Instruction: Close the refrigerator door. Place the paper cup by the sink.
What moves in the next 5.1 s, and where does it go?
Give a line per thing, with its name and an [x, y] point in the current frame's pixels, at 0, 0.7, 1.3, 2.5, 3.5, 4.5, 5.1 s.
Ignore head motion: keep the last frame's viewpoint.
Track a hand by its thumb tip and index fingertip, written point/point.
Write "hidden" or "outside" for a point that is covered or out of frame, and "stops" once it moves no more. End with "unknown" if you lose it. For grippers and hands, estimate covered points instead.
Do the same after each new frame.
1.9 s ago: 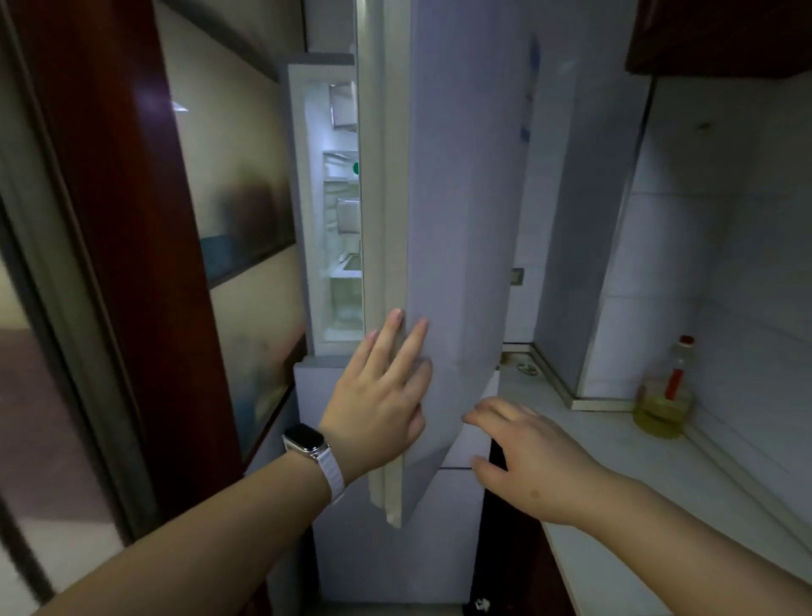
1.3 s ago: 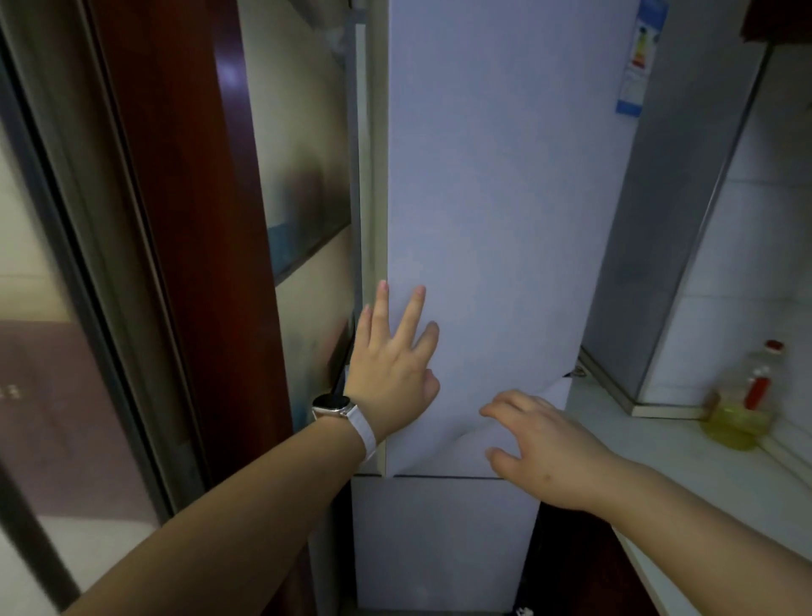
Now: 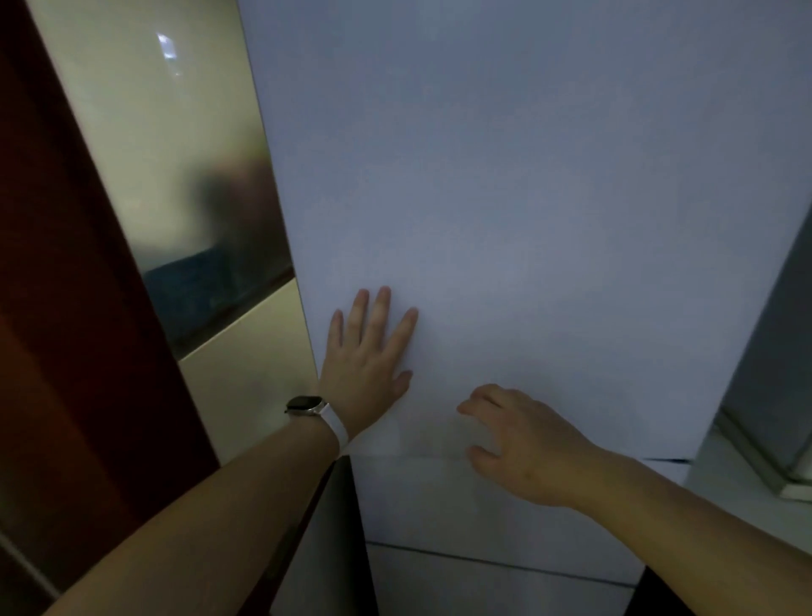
left hand: [404, 376]/[402, 310] [417, 365]/[413, 303] [439, 431]/[437, 384] unknown
right hand: [462, 443]/[453, 396] [487, 419]/[480, 378] [525, 489]/[517, 427] unknown

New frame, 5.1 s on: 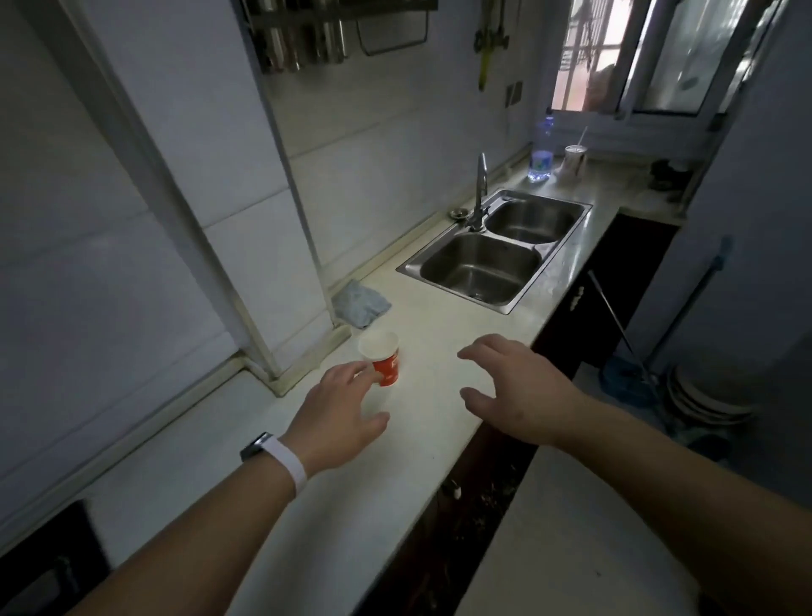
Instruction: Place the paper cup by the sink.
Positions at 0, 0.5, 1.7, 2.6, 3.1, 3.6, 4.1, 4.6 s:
open red and white paper cup: [381, 358] [381, 358] [382, 345] [493, 263] [612, 218] [619, 197] [592, 174] [575, 153]
left hand: [390, 408]/[383, 368] [411, 387]/[394, 361] [400, 359]/[376, 343] [510, 275]/[486, 250] [630, 232]/[607, 206] [635, 210]/[614, 186] [606, 183]/[587, 170] [590, 157]/[568, 151]
right hand: [460, 388]/[456, 348] [490, 348]/[481, 318] [417, 318]/[412, 301] [536, 259]/[530, 241] [675, 218]/[669, 203] [683, 194]/[678, 183] [642, 168]/[639, 160] [622, 144]/[617, 139]

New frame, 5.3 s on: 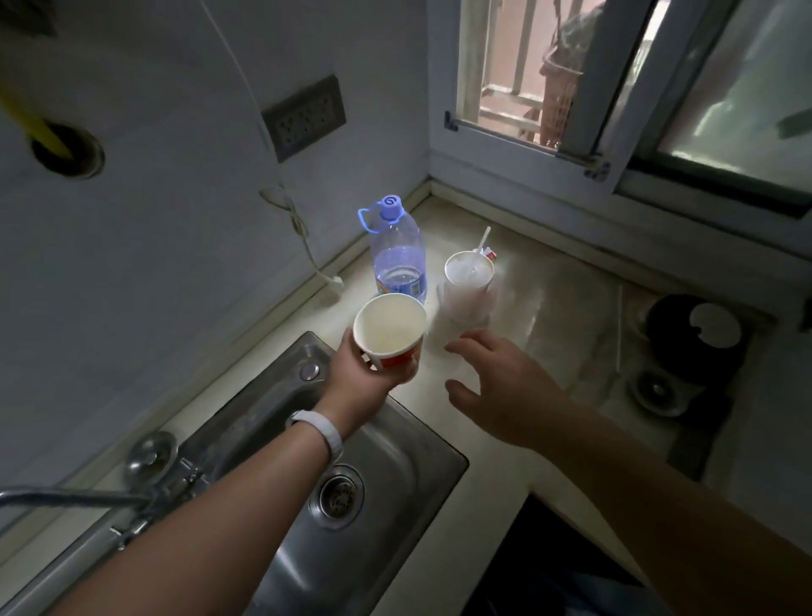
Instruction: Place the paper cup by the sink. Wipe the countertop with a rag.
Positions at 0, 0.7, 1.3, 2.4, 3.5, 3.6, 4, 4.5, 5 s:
open red and white paper cup: [391, 333] [419, 322] [419, 324] [419, 324] hidden hidden hidden hidden hidden
left hand: [411, 371]/[382, 326] [438, 346]/[411, 314] [421, 357]/[381, 317] outside unknown
right hand: [446, 381]/[445, 338] [446, 368]/[447, 340] [445, 373]/[446, 342] outside unknown

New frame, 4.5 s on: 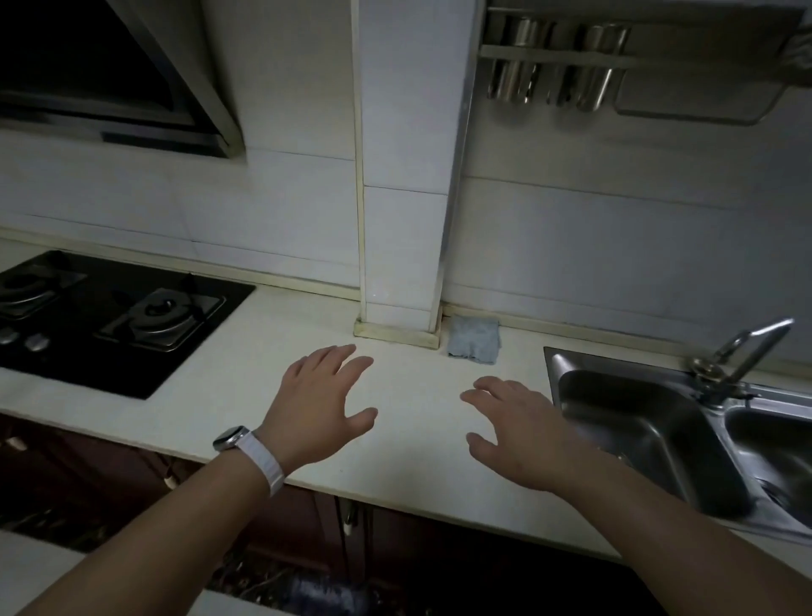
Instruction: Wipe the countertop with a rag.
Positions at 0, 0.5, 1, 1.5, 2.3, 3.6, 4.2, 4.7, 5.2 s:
blue-grey rag: [473, 339] [473, 339] [473, 339] [473, 339] [474, 338] [424, 402] [352, 405] [305, 393] [290, 398]
left hand: [374, 409]/[369, 357] [373, 398]/[370, 356] [431, 347]/[423, 324] [446, 347]/[441, 330] [442, 355]/[437, 347] [365, 386]/[362, 380] [311, 393]/[309, 385] [273, 397]/[275, 384] [268, 394]/[269, 382]
right hand: [466, 430]/[459, 387] [460, 387]/[464, 354] [477, 353]/[480, 334] [475, 344]/[478, 329] [458, 337]/[464, 321] [399, 403]/[414, 380] [323, 408]/[343, 383] [272, 397]/[292, 373] [260, 407]/[277, 381]

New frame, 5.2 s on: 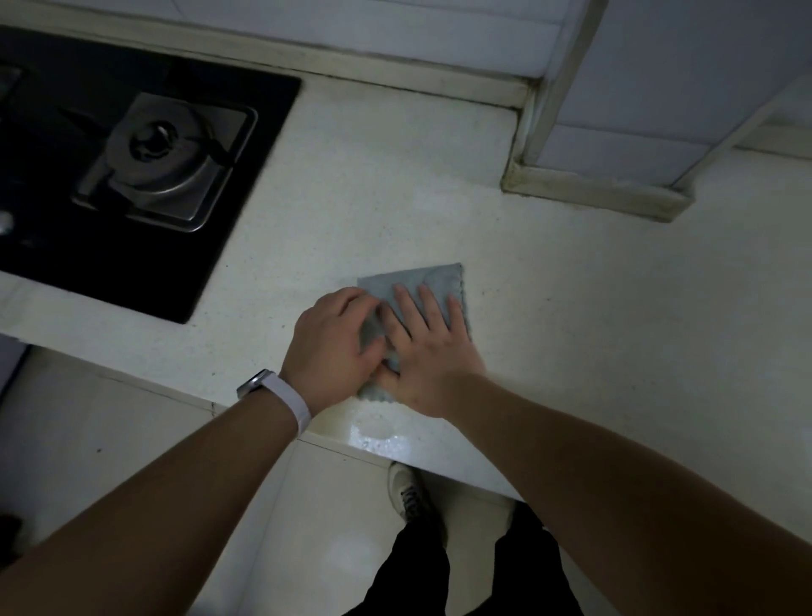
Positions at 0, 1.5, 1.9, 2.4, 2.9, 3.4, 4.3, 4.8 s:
blue-grey rag: [412, 330] [733, 320] [602, 276] [438, 239] [370, 243] [479, 306] [714, 357] [703, 365]
left hand: [379, 336]/[373, 304] [605, 316]/[576, 285] [527, 302]/[502, 276] [383, 270]/[378, 256] [319, 284]/[328, 261] [437, 314]/[444, 289] [664, 350]/[657, 321] [685, 305]/[673, 292]
right hand: [370, 358]/[386, 297] [679, 328]/[698, 277] [551, 301]/[571, 240] [387, 270]/[409, 211] [323, 276]/[342, 217] [429, 339]/[447, 274] [662, 369]/[666, 315] [747, 318]/[727, 306]

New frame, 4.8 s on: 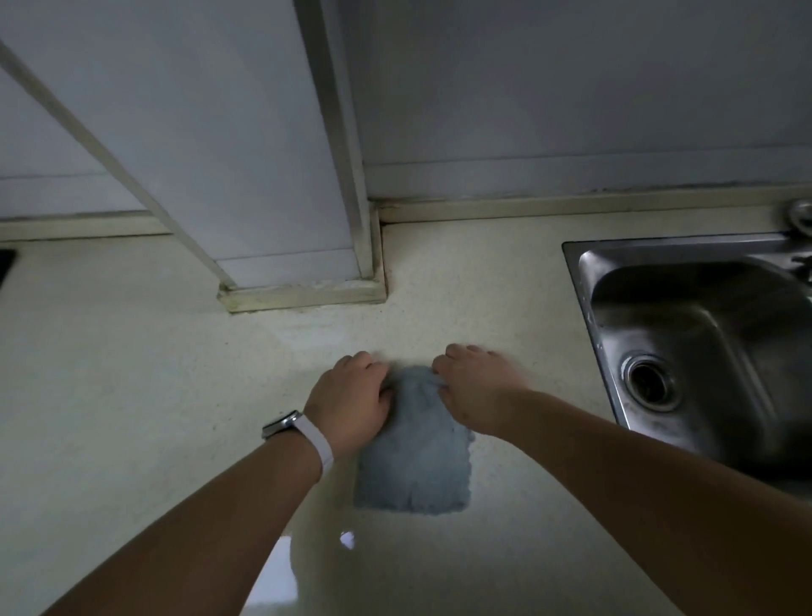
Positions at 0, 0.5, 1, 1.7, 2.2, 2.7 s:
blue-grey rag: [416, 438] [440, 339] [469, 214] [458, 279] [450, 267] [449, 244]
left hand: [391, 384]/[390, 370] [408, 288]/[414, 285] [416, 225]/[430, 216] [423, 272]/[430, 249] [428, 284]/[430, 246] [424, 258]/[427, 224]
right hand: [445, 380]/[436, 369] [479, 287]/[473, 288] [506, 208]/[493, 207] [481, 264]/[469, 238] [461, 281]/[459, 256] [459, 257]/[458, 227]

